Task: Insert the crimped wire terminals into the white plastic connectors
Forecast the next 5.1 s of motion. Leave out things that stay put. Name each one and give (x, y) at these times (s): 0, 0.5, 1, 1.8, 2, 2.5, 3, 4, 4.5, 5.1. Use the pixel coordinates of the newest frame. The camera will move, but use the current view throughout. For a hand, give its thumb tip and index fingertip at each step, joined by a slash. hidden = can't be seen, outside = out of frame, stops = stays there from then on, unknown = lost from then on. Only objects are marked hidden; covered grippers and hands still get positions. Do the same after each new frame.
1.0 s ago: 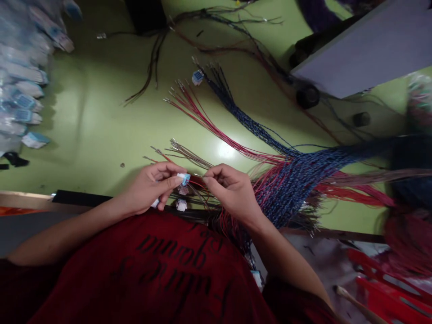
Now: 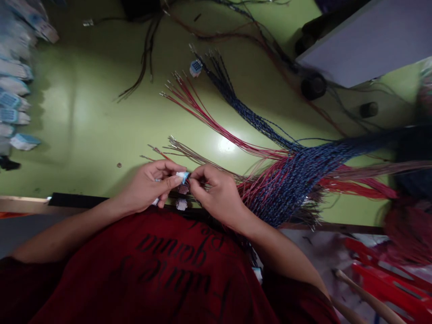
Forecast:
white and blue plastic connector: (182, 177) (185, 179) (197, 171) (188, 162) (188, 162) (189, 162) (188, 160) (190, 161) stops
white and blue plastic connector: (155, 202) (157, 204) (159, 198) (161, 188) (161, 188) (161, 186) (159, 185) (161, 187) (164, 187) (166, 189)
orange crimped wire: (190, 178) (192, 180) (205, 175) (201, 174) (201, 175) hidden hidden hidden hidden hidden
red crimped wire: hidden hidden hidden (225, 139) (239, 133) (206, 156) (202, 161) (198, 162) (196, 165) (204, 163)
left hand: (183, 176)/(183, 173) (185, 180)/(185, 174) (197, 172)/(200, 167) (188, 163)/(190, 158) (187, 162)/(190, 157) (189, 161)/(189, 157) (188, 159)/(189, 156) (190, 161)/(192, 157) stops
right hand: (193, 179)/(192, 184) (192, 178)/(192, 183) (204, 171)/(205, 176) (235, 139)/(228, 143) (248, 140)/(242, 140) (205, 157)/(206, 161) (207, 161)/(204, 168) (204, 163)/(203, 171) (198, 164)/(196, 172) (210, 150)/(208, 158)

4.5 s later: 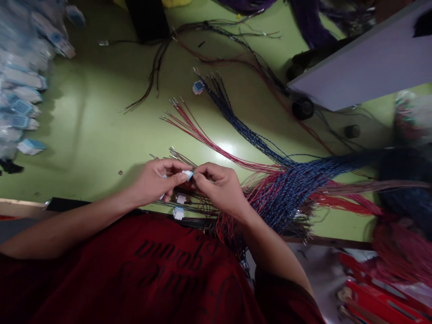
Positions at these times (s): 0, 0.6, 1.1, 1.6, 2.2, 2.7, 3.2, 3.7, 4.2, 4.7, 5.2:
white and blue plastic connector: (188, 176) (190, 174) (187, 171) (191, 178) (188, 179) (190, 180) (192, 181) (194, 181) (190, 177) (191, 180) (193, 182)
red crimped wire: (194, 176) (202, 175) (202, 182) (202, 191) (196, 192) hidden hidden hidden hidden hidden hidden
blue patterned crimped wire: hidden hidden (267, 123) (205, 175) (202, 176) (199, 183) (203, 174) (204, 175) (200, 177) (203, 177) (205, 177)
left hand: (188, 174)/(191, 170) (191, 174)/(192, 170) (188, 171)/(189, 167) (191, 176)/(193, 174) (190, 169)/(188, 176) (190, 181)/(192, 181) (192, 172)/(192, 173) (195, 178)/(195, 177) (191, 171)/(191, 174) (194, 174)/(193, 176) (195, 178)/(195, 180)
right hand: (196, 175)/(194, 183) (208, 163)/(206, 170) (274, 131)/(268, 131) (210, 177)/(207, 177) (204, 178)/(200, 181) (203, 185)/(201, 191) (212, 175)/(211, 177) (208, 177)/(208, 179) (206, 179)/(203, 181) (203, 179)/(202, 177) (216, 173)/(216, 175)

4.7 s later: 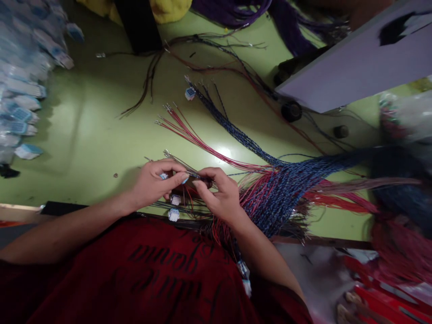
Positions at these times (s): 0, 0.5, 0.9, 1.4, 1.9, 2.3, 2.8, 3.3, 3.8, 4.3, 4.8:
right hand: (196, 179)/(195, 177) (208, 172)/(208, 174) (199, 176)/(198, 179) (203, 179)/(200, 180) (200, 182)/(194, 185) (198, 180)/(195, 180) (196, 179)/(192, 181) (199, 176)/(199, 179) (201, 178)/(197, 184) (195, 182)/(189, 184) (196, 179)/(191, 183)

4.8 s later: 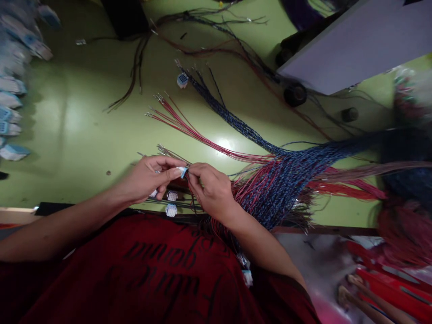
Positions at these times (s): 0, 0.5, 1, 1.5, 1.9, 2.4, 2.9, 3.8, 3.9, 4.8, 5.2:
white and blue plastic connector: (183, 172) (217, 210) (238, 283) stops
white and blue plastic connector: hidden (149, 172) (130, 171) (141, 198) (155, 207) (149, 218) (143, 193) (168, 209) stops
white and blue plastic connector: (154, 193) (142, 186) (116, 205) (120, 233) (126, 240) hidden hidden (140, 239) (139, 239) hidden hidden
black crimped wire: hidden hidden (183, 216) (189, 220) (155, 254) (180, 221) (179, 210) (183, 218) (182, 218) (179, 220) (177, 218)
left hand: (182, 171)/(186, 167) (167, 152)/(172, 148) (138, 178)/(140, 162) (150, 210)/(152, 188) (158, 218)/(160, 192) (146, 223)/(153, 215) (147, 211)/(146, 193) (172, 222)/(176, 200) (172, 222)/(178, 197) (170, 220)/(176, 200) (169, 218)/(174, 197)
right hand: (191, 173)/(187, 177) (220, 207)/(218, 208) (188, 219)/(188, 219) (196, 223)/(193, 228) (159, 254)/(158, 263) (185, 227)/(183, 223) (186, 211)/(183, 213) (189, 218)/(187, 224) (189, 219)/(187, 225) (184, 219)/(182, 226) (180, 218)/(180, 223)

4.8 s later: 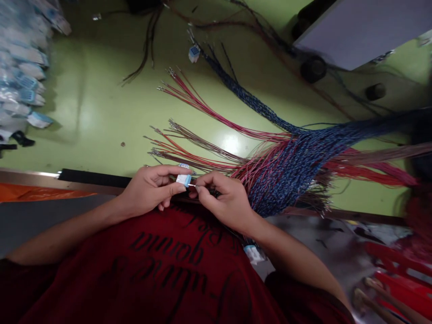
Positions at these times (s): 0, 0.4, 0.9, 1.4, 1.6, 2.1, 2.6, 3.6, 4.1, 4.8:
white and blue plastic connector: (184, 181) (183, 179) (183, 182) (174, 188) (173, 191) (175, 195) (171, 176) (174, 178) (175, 175) (180, 182)
black crimped wire: (194, 186) (193, 184) (190, 185) (189, 198) (189, 201) hidden hidden hidden hidden hidden
black crimped wire: hidden hidden hidden hidden (199, 192) (166, 210) (185, 176) (185, 180) (185, 177) (187, 181)
left hand: (186, 186)/(190, 172) (184, 185)/(187, 170) (183, 188)/(186, 172) (176, 194)/(182, 182) (175, 197)/(183, 188) (177, 201)/(184, 195) (172, 181)/(177, 171) (175, 183)/(179, 172) (176, 179)/(179, 170) (182, 187)/(185, 176)
right hand: (199, 186)/(197, 192) (195, 184)/(195, 189) (194, 185)/(193, 191) (200, 178)/(195, 182) (201, 177)/(198, 179) (187, 200)/(185, 203) (190, 178)/(186, 179) (190, 180)/(189, 189) (188, 176)/(186, 184) (187, 179)/(190, 188)

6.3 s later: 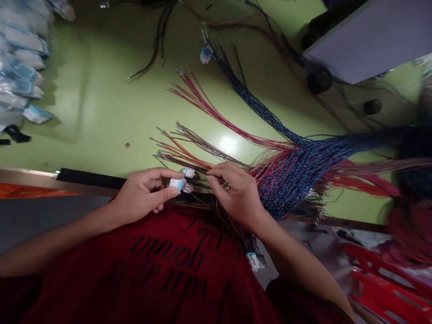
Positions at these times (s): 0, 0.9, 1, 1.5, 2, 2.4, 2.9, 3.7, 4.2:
white and blue plastic connector: (178, 184) (177, 174) (177, 174) (178, 178) (179, 177) (180, 178) (183, 178) (184, 178) (180, 175)
dark green crimped wire: (205, 175) (192, 173) (191, 173) (189, 181) (189, 178) (188, 181) (191, 182) (192, 180) (195, 186)
left hand: (179, 190)/(181, 178) (176, 179)/(181, 168) (177, 178)/(181, 168) (180, 182)/(184, 170) (182, 182)/(185, 169) (183, 181)/(186, 170) (186, 182)/(190, 172) (186, 182)/(189, 171) (183, 179)/(186, 170)
right hand: (206, 175)/(203, 180) (198, 174)/(194, 177) (198, 173)/(194, 177) (195, 178)/(192, 187) (194, 179)/(190, 186) (191, 179)/(187, 185) (194, 182)/(193, 188) (194, 179)/(192, 185) (214, 163)/(210, 169)

